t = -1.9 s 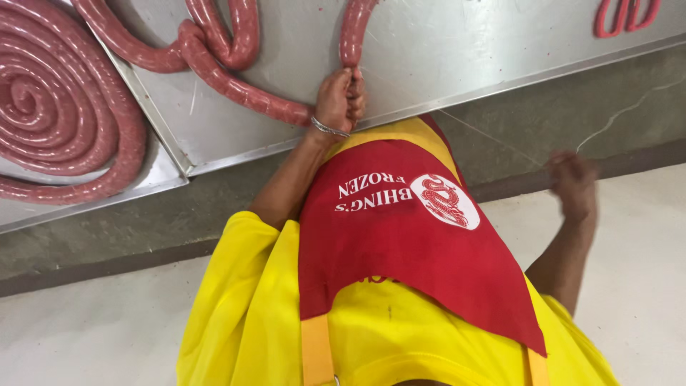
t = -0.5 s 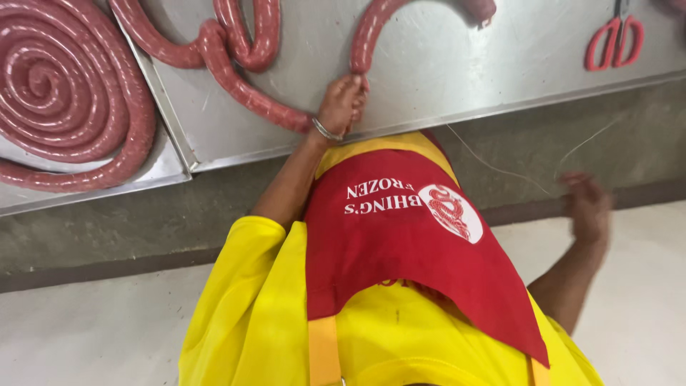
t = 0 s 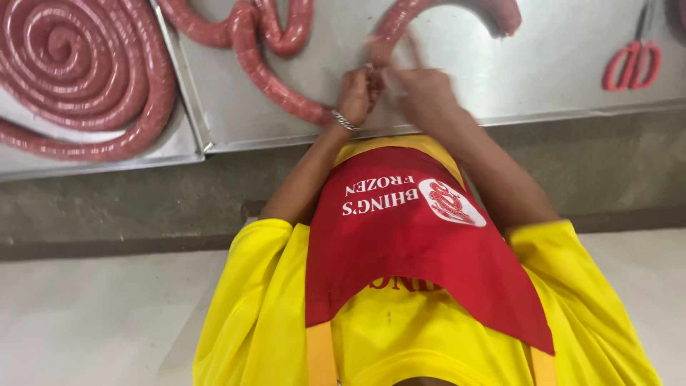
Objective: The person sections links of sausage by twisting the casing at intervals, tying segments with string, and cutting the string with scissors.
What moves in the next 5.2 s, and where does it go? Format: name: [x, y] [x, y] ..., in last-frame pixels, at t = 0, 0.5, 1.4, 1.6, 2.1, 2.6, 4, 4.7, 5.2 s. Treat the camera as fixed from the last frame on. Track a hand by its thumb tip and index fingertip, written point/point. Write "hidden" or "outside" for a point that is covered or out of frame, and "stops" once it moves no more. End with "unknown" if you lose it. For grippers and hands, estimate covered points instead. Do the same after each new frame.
long pink sausage rope: [273, 88] [259, 103] [273, 90] [282, 95] [273, 95] [277, 84] [293, 91] [312, 91] [311, 100]
thin white string: [539, 178] [563, 175] [568, 78] [553, 97] [554, 171] [500, 92] [407, 119] [378, 99] [379, 101]
red-handled scissors: [636, 51] [636, 51] [636, 51] [636, 51] [636, 51] [636, 51] [611, 83] [424, 91] [596, 56]
left hand: [370, 63]/[385, 85] [377, 73]/[381, 80] [393, 92]/[394, 87] [381, 63]/[389, 77] [372, 58]/[375, 75] [372, 57]/[377, 74] [376, 89]/[386, 95] [383, 89]/[390, 94] [434, 92]/[446, 88]
right hand: [412, 88]/[403, 39] [519, 183]/[520, 174] [410, 45]/[420, 9] [434, 75]/[428, 12] [614, 142]/[648, 136] [601, 123]/[588, 116] [603, 86]/[633, 77] [415, 110]/[437, 93] [521, 88]/[533, 66]

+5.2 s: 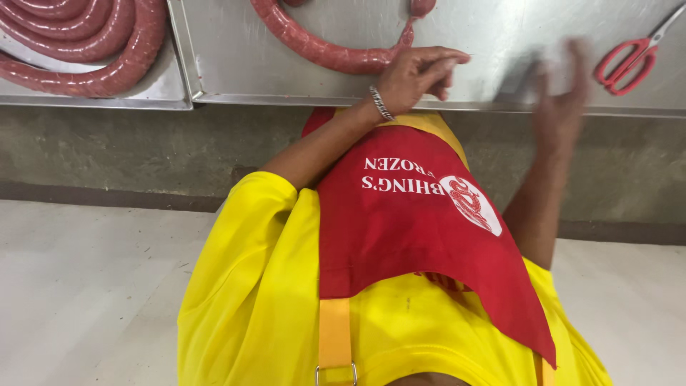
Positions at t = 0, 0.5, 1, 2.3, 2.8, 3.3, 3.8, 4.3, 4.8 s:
long pink sausage rope: [316, 50] [316, 50] [316, 50] [332, 44] [343, 38] [341, 80] [356, 76] [355, 73] [364, 71]
thin white string: [390, 63] [392, 65] [432, 76] hidden hidden [373, 50] [394, 60] [461, 71] [461, 78]
left hand: [452, 62]/[466, 60] [421, 67]/[433, 71] [426, 68]/[436, 62] [413, 65]/[403, 35] [309, 29]/[312, 24] [292, 17]/[307, 36] [294, 22]/[306, 37] [302, 22]/[324, 34] [324, 16]/[342, 28]
right hand: [542, 75]/[561, 53] [403, 91]/[394, 76] [437, 89]/[441, 83] unknown

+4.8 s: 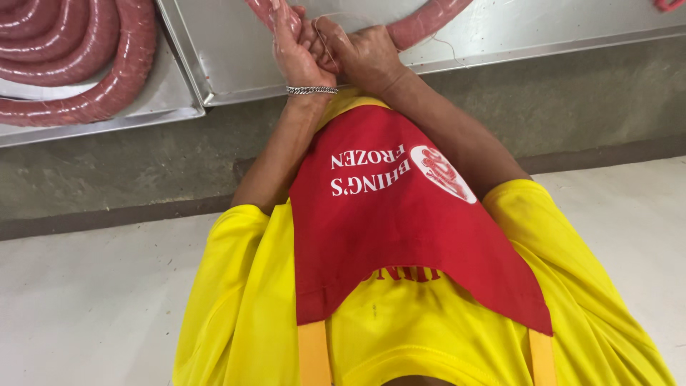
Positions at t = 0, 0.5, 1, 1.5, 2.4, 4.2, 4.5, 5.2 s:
long pink sausage rope: [330, 59] [327, 35] [325, 36] [295, 42] [338, 85] [243, 63] [230, 59] [231, 58]
thin white string: [439, 43] [348, 62] [352, 50] [352, 38] [606, 91] hidden hidden [530, 24]
left hand: [276, 3]/[299, 11] [294, 11]/[311, 9] outside outside [343, 110]/[313, 84] [323, 22]/[331, 41] [310, 16]/[332, 34] outside/[339, 25]
right hand: [326, 52]/[319, 15] [329, 80]/[329, 31] [327, 78]/[347, 42] [333, 63]/[342, 54] [680, 50]/[668, 57] unknown

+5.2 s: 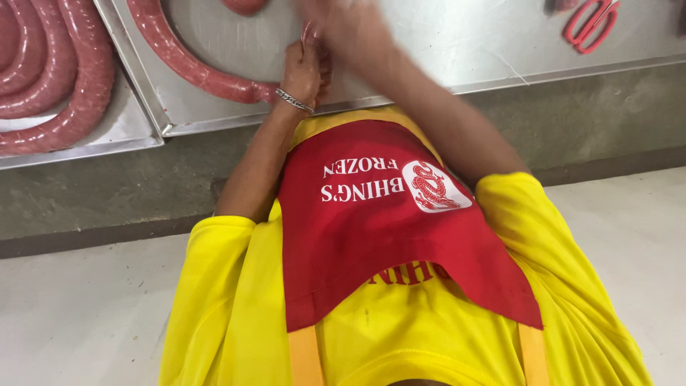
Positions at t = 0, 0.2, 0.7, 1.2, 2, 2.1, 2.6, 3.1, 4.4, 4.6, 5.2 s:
long pink sausage rope: [220, 85] [225, 73] [210, 55] [288, 85] [227, 53] [225, 52] [216, 60] [217, 65] [233, 66] [223, 67] [209, 73]
thin white string: [498, 59] [461, 84] [459, 65] [457, 47] [436, 38] [426, 31] [364, 57] [498, 103] [309, 40] [326, 55] [381, 104]
right hand: [328, 56]/[312, 39] [382, 82]/[379, 62] [294, 85]/[289, 59] [305, 44]/[311, 65] unknown

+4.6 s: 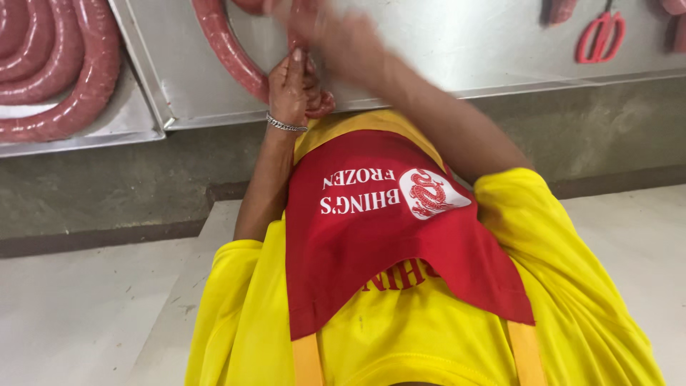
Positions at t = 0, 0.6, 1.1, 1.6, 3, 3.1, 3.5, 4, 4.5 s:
long pink sausage rope: [244, 73] [232, 79] [232, 70] [236, 70] [232, 82] [235, 68] [224, 63] [236, 62] [248, 84]
thin white string: [343, 62] [397, 110] [385, 82] [549, 55] [377, 95] [450, 150] [385, 76] [516, 54] [374, 84]
left hand: [295, 48]/[307, 69] [287, 56]/[291, 64] [291, 54]/[298, 68] [306, 57]/[312, 70] [301, 63]/[310, 72] [300, 58]/[308, 68] [306, 59]/[314, 76] [318, 54]/[325, 72] [322, 41]/[333, 52]
right hand: [329, 74]/[285, 43] [496, 165]/[492, 160] [570, 140]/[563, 139] unknown

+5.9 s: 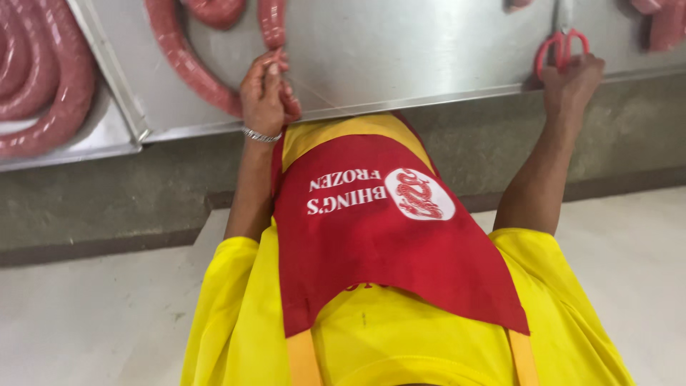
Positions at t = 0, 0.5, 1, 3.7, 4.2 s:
thin white string: [316, 96] [310, 81] [299, 81] [322, 105] [333, 82]
red-handled scissors: [563, 41] [349, 85] [329, 78] [465, 53] [465, 53]
left hand: [272, 62]/[280, 60] [285, 62]/[296, 66] [285, 67]/[294, 66] [293, 88]/[301, 84] [305, 73]/[316, 65]
right hand: [552, 72]/[571, 62] [361, 108]/[361, 106] [338, 105]/[346, 102] outside [357, 105]/[358, 100]

